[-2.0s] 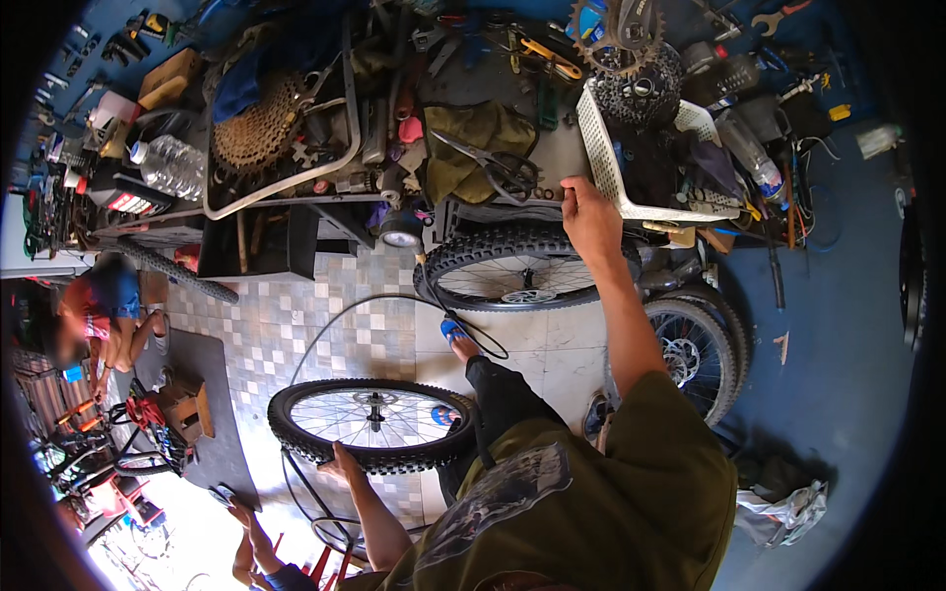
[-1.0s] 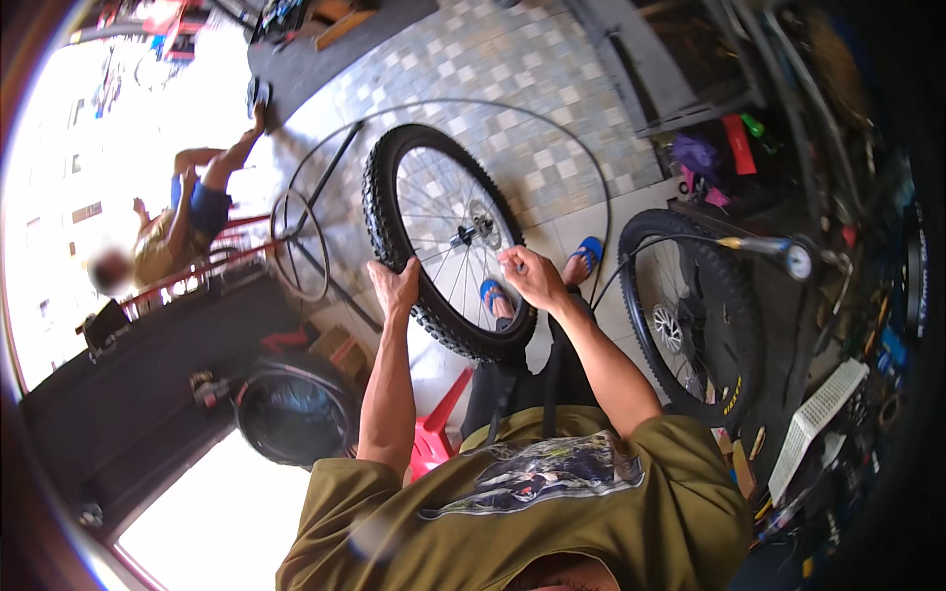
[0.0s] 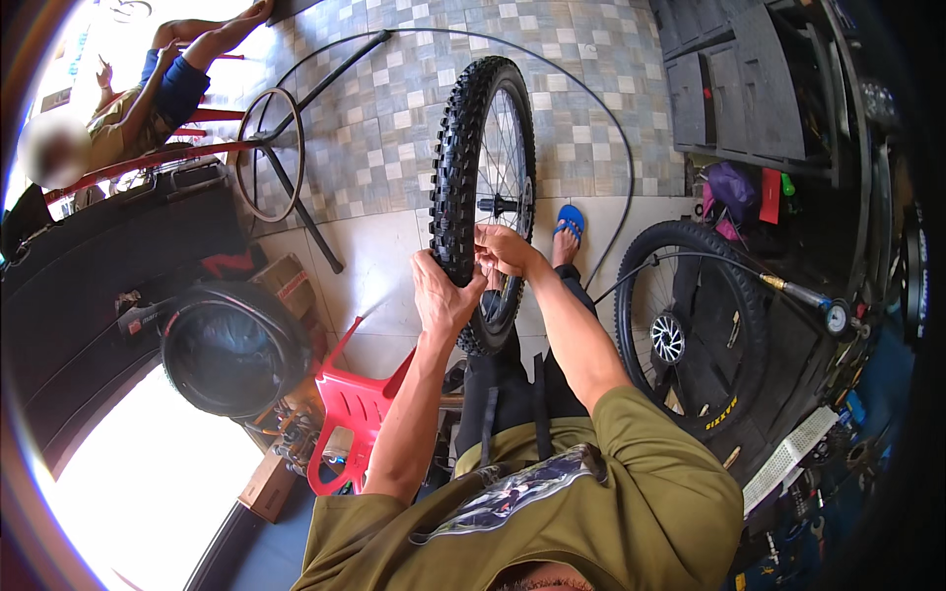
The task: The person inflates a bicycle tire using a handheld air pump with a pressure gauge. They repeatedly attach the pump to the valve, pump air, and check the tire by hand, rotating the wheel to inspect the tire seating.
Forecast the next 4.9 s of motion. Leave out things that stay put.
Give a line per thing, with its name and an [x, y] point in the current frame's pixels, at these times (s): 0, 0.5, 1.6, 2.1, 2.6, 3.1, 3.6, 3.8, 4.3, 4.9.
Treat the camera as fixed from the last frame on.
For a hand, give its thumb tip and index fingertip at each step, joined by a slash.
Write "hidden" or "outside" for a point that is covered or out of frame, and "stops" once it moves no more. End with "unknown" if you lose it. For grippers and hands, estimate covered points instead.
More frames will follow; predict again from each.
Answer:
bicycle wheel with knobby black tire: [483, 202] [505, 192] [438, 232] [439, 229] [442, 245] [413, 270] [415, 260] [406, 260] [409, 256] [411, 251]
tire inflator with pressure gauge and hose: [819, 304] [819, 304] [819, 304] [819, 298] [822, 288] [479, 334] [450, 346] [484, 281] [492, 246] [495, 246]
left hand: [477, 270]/[437, 258] [490, 264]/[455, 232] [360, 249]/[328, 259] [412, 269]/[360, 262] [457, 318]/[396, 302] [408, 310]/[374, 293] [455, 307]/[446, 306] [417, 287]/[389, 270] [419, 281]/[379, 255] [398, 277]/[364, 255]
right hand: [469, 227]/[466, 240] [535, 216]/[528, 216] [714, 269]/[717, 270] [812, 263]/[805, 260] [789, 257]/[786, 268] [550, 325]/[557, 284] [531, 343]/[527, 316] [521, 295]/[527, 279] [513, 263]/[526, 270] [513, 268]/[525, 272]

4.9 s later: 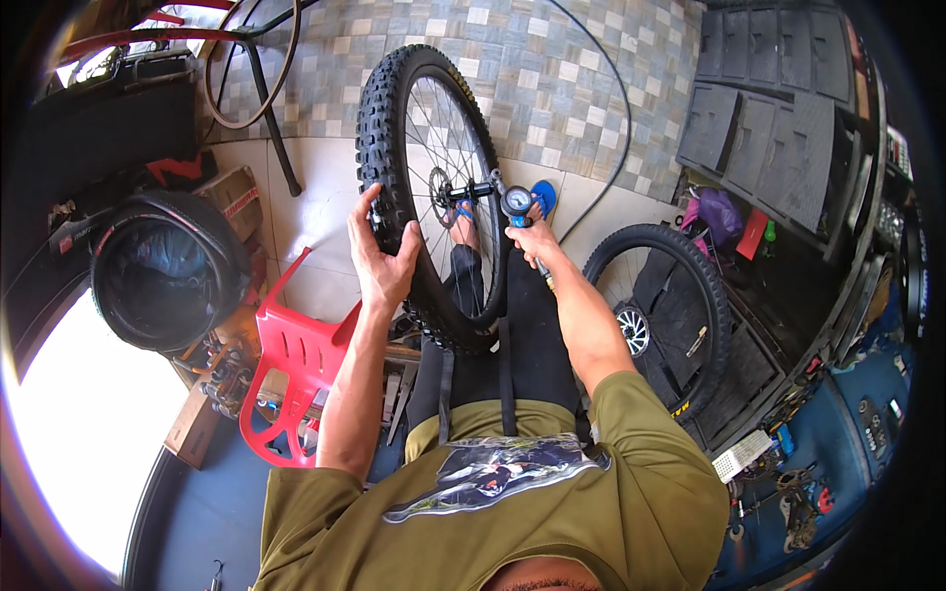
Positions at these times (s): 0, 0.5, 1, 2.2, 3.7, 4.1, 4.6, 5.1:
bicycle wheel with knobby black tire: [435, 197] [437, 174] [488, 83] [473, 73] [467, 72] [468, 69] [474, 71] [461, 76]
tire inflator with pressure gauge and hose: [519, 211] [598, 211] [580, 179] [537, 123] [530, 103] [536, 104] [532, 111] [528, 127]
left hand: [411, 225]/[374, 189] [321, 110]/[293, 99] [446, 56]/[392, 30] [429, 40]/[375, 22] [413, 50]/[352, 37] [422, 45]/[360, 32] [422, 42]/[361, 30] [404, 24]/[338, 32]
right hand: [507, 232]/[518, 239] [575, 221]/[577, 230] [554, 186]/[552, 200] [514, 125]/[512, 145] [505, 106]/[506, 125] [512, 110]/[515, 129] [508, 114]/[510, 132] [505, 130]/[506, 149]

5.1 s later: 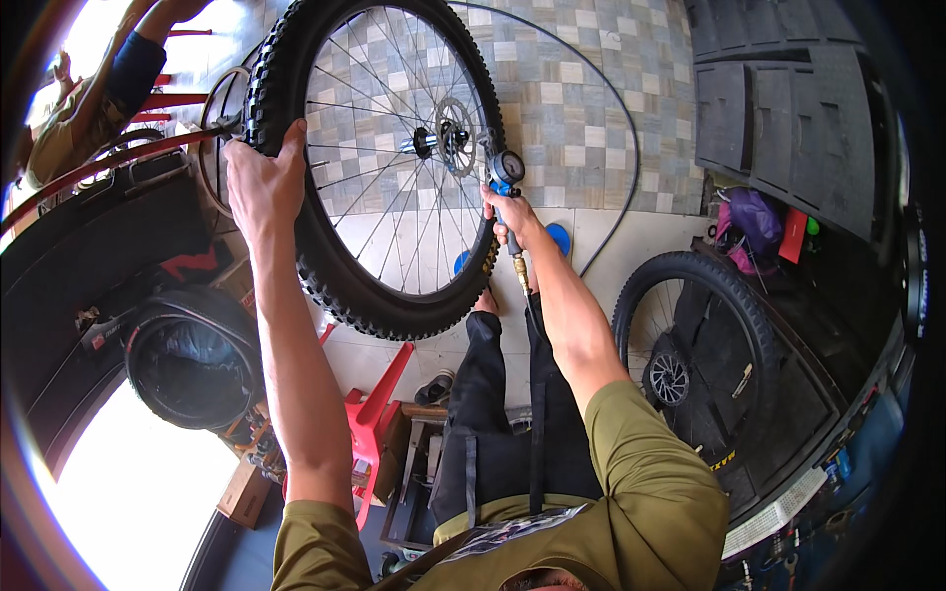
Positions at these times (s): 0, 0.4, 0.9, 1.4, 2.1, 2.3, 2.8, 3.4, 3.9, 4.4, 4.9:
bicycle wheel with knobby black tire: [390, 155] [384, 157] [387, 157] [387, 159] [485, 151] [516, 168] [455, 204] [447, 218] [419, 249] [404, 251] [426, 235]
tire inflator with pressure gauge and hose: [504, 180] [504, 199] [485, 206] [485, 173] [663, 241] [748, 328] [847, 416] [841, 385] stops
left hand: [299, 123]/[246, 149] [287, 106]/[233, 138] [296, 113]/[242, 143] [316, 125]/[262, 147] [422, 160]/[351, 104] [378, 155]/[366, 106] [392, 109]/[378, 57] [421, 193]/[359, 168] [424, 340]/[365, 321] [404, 366]/[353, 347] [450, 366]/[380, 342]
right hand: [482, 188]/[488, 210] [482, 204]/[486, 227] [461, 215]/[468, 233] [459, 180]/[467, 202] [636, 242]/[628, 254] [727, 310]/[716, 314] [851, 387]/[832, 394] [743, 309]/[760, 321] [496, 213]/[505, 235] [467, 235]/[475, 232] [483, 231]/[487, 230]

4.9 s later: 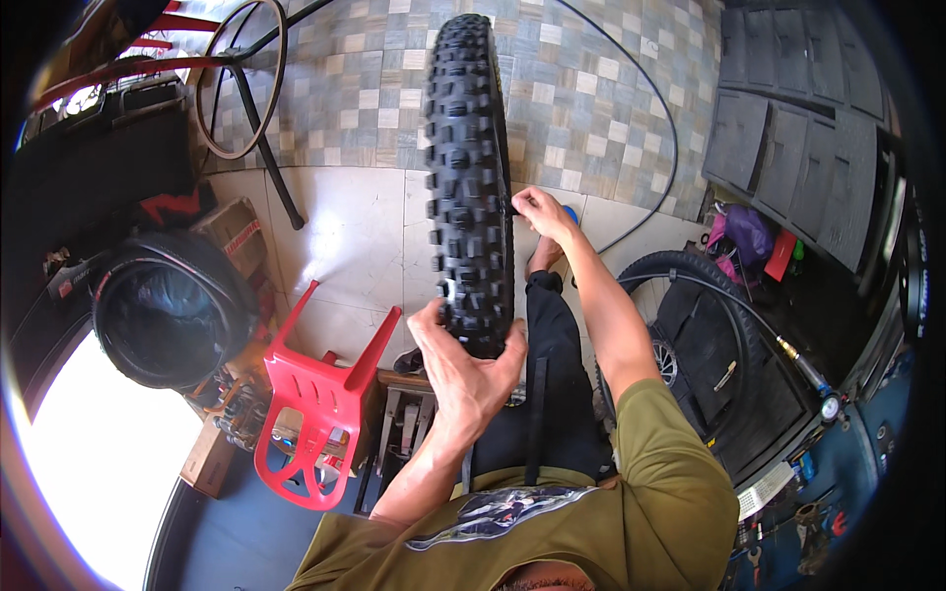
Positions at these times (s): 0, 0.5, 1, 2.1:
bicycle wheel with knobby black tire: [473, 195] [560, 207] [565, 209] [572, 211]
left hand: [514, 330]/[443, 300] [471, 207]/[468, 217] [495, 166]/[487, 165] [486, 200]/[483, 221]
right hand: [514, 202]/[514, 201] [533, 225]/[537, 200] [529, 228]/[537, 205] [530, 231]/[543, 207]

